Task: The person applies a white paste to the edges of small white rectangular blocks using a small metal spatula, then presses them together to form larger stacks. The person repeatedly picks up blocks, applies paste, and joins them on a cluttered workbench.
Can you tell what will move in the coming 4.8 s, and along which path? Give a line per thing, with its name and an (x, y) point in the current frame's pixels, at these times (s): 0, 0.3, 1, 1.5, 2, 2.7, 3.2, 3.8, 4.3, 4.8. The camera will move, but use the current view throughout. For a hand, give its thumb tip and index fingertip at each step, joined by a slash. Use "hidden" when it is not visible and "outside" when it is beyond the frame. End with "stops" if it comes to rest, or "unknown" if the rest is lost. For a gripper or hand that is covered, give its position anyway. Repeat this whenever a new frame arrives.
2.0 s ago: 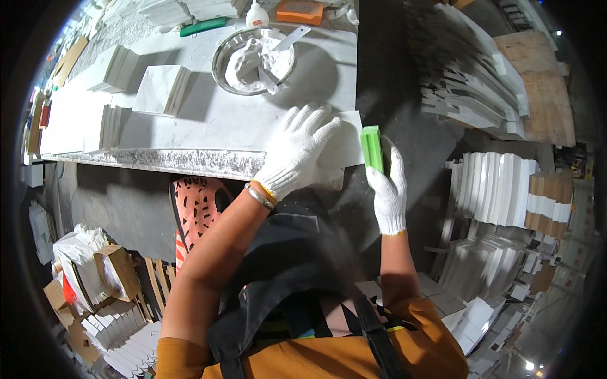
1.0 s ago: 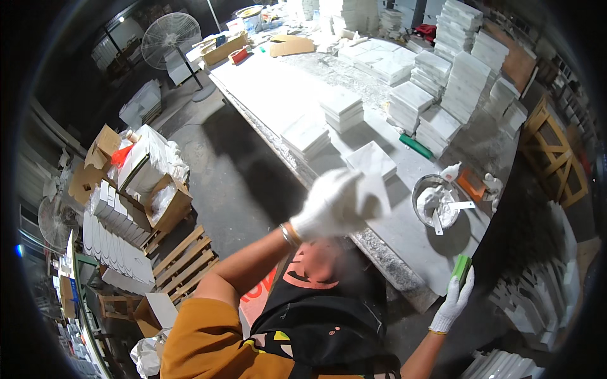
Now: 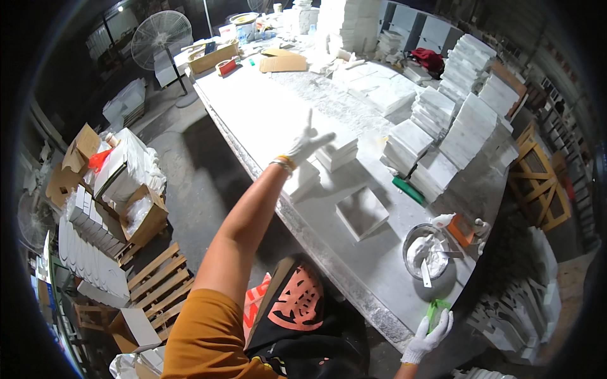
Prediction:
green sanding block: (437, 313) (437, 313) (436, 314) (447, 296) stops
grey-veined white marble tile: (362, 211) (362, 211) (362, 211) (362, 211) (364, 209) (383, 301) (374, 310) (375, 308) (380, 319) (384, 324)
left hand: (337, 137)/(312, 111) (279, 145)/(257, 124) (334, 159)/(307, 123) (361, 240)/(341, 192) (367, 232)/(348, 186) (359, 307)/(359, 277) (356, 300)/(367, 299) (362, 310)/(371, 301) (366, 318)/(376, 311) (370, 299)/(380, 303)

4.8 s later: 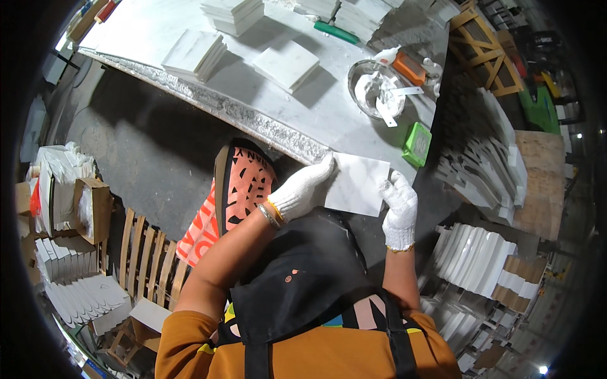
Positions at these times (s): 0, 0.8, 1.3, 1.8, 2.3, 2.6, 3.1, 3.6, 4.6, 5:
grey-veined white marble tile: (358, 184) (362, 176) (334, 153) (277, 117) (207, 63) (194, 52) stops
left hand: (331, 157)/(344, 160) (323, 194)/(339, 178) (308, 168)/(319, 154) (264, 141)/(277, 126) (179, 75)/(192, 68) (171, 59)/(172, 56) (189, 79)/(156, 60) (137, 80)/(123, 77) (260, 16)/outside outside
right hand: (381, 182)/(380, 171) (388, 179)/(385, 169) (367, 156)/(363, 149) (351, 139)/(343, 132) (350, 142)/(342, 136) (349, 146)/(344, 138) (347, 149)/(343, 140) (344, 152)/(342, 141) (334, 160)/(329, 152) (331, 171)/(322, 162)

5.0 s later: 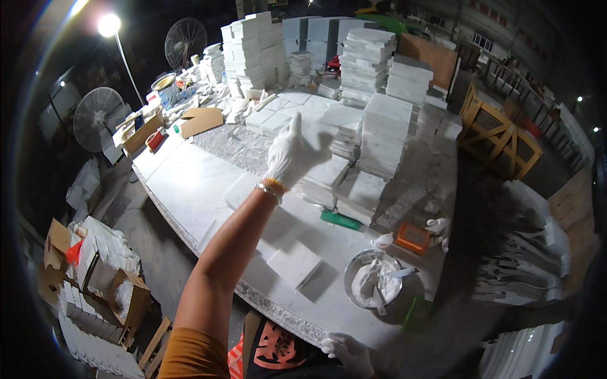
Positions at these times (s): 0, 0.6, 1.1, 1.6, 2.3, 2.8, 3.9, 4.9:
white marble tile: (294, 263) (294, 263) (294, 263) (301, 253) (325, 332) (328, 334) (336, 335) (323, 325)
left hand: (326, 152)/(293, 116) (335, 107)/(303, 82) (307, 273)/(290, 229) (313, 263)/(293, 227) (303, 331)/(311, 315) (298, 330)/(318, 325) (305, 333)/(322, 328) (298, 327)/(305, 321)
right hand: (335, 344)/(329, 335) (328, 351)/(323, 341) (332, 340)/(328, 332) (337, 335)/(336, 325) (354, 324)/(343, 316) (341, 352)/(343, 332) (360, 345)/(353, 333) (367, 343)/(371, 327)

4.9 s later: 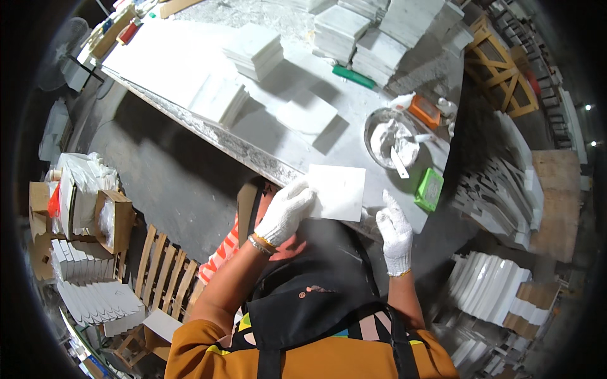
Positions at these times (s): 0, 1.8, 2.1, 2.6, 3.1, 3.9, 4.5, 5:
white marble tile: (336, 192) (253, 42) stops
white marble tile: (307, 115) (340, 164) (350, 201) (344, 228) (344, 225) (341, 224) (345, 220) (348, 219)
left hand: (311, 193)/(318, 186) (344, 192)/(307, 133) (340, 214)/(315, 167) (338, 226)/(341, 214) (338, 223)/(340, 212) (329, 219)/(334, 211) (316, 201)/(332, 200) (314, 204)/(333, 204)
right hand: (382, 217)/(384, 199) (361, 196)/(364, 180) (362, 210)/(359, 200) (393, 200)/(362, 209) (380, 206)/(362, 208) (351, 249)/(355, 221) (372, 226)/(362, 208) (373, 227)/(366, 210)

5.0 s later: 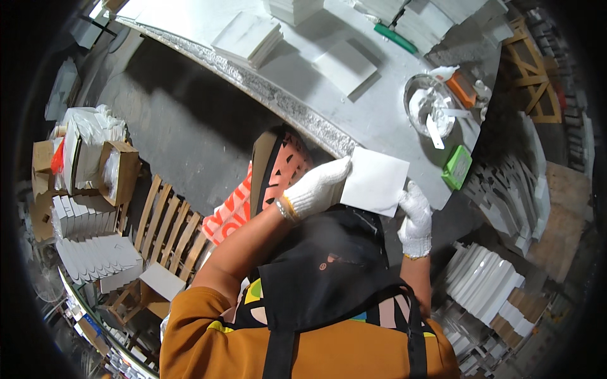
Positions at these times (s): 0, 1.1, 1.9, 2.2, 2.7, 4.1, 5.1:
white marble tile: (375, 181) (383, 153) (351, 115) (311, 32) outside stops
white marble tile: (345, 67) (345, 67) (345, 67) (345, 67) (345, 67) (380, 161) (367, 189)
left hand: (340, 160)/(360, 163) (339, 182)/(348, 163) (320, 125)/(329, 120) (275, 35)/(284, 36) outside (363, 175)/(346, 124) (358, 186)/(364, 174)
right hand: (399, 193)/(394, 174) (402, 173)/(402, 151) (400, 156)/(392, 141) (398, 158)/(392, 146) (392, 163)/(386, 151) (400, 171)/(395, 154) (398, 162)/(397, 151)

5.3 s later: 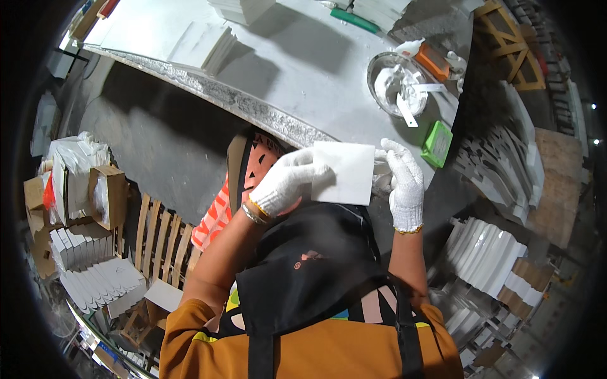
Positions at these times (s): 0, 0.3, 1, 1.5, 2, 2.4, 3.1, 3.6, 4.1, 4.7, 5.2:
grey-veined white marble tile: (198, 45) (198, 45) (198, 45) (198, 45) (198, 45) (198, 45) (198, 45) (198, 45) (198, 45) (198, 45) (198, 29)
white marble tile: (343, 173) (342, 165) (340, 170) (350, 171) (334, 127) (342, 82) (286, 47) (263, 63) (307, 96) (299, 68) (240, 26)
left hand: (325, 166)/(335, 156) (319, 159)/(330, 149) (307, 156)/(337, 148) (321, 197)/(344, 163) (313, 140)/(325, 127) (332, 97)/(331, 81) (166, 84)/(157, 56) (214, 90)/(236, 37) (161, 88)/(163, 55) (207, 84)/(225, 42) (187, 35)/(223, 6)
right hand: (390, 153)/(382, 143) (376, 174)/(373, 160) (374, 188)/(368, 164) (384, 186)/(379, 161) (365, 148)/(361, 129) (317, 127)/(361, 66) (273, 70)/(312, 49) (266, 85)/(289, 64) (295, 115)/(325, 97) (284, 93)/(320, 68) (212, 81)/(275, 21)

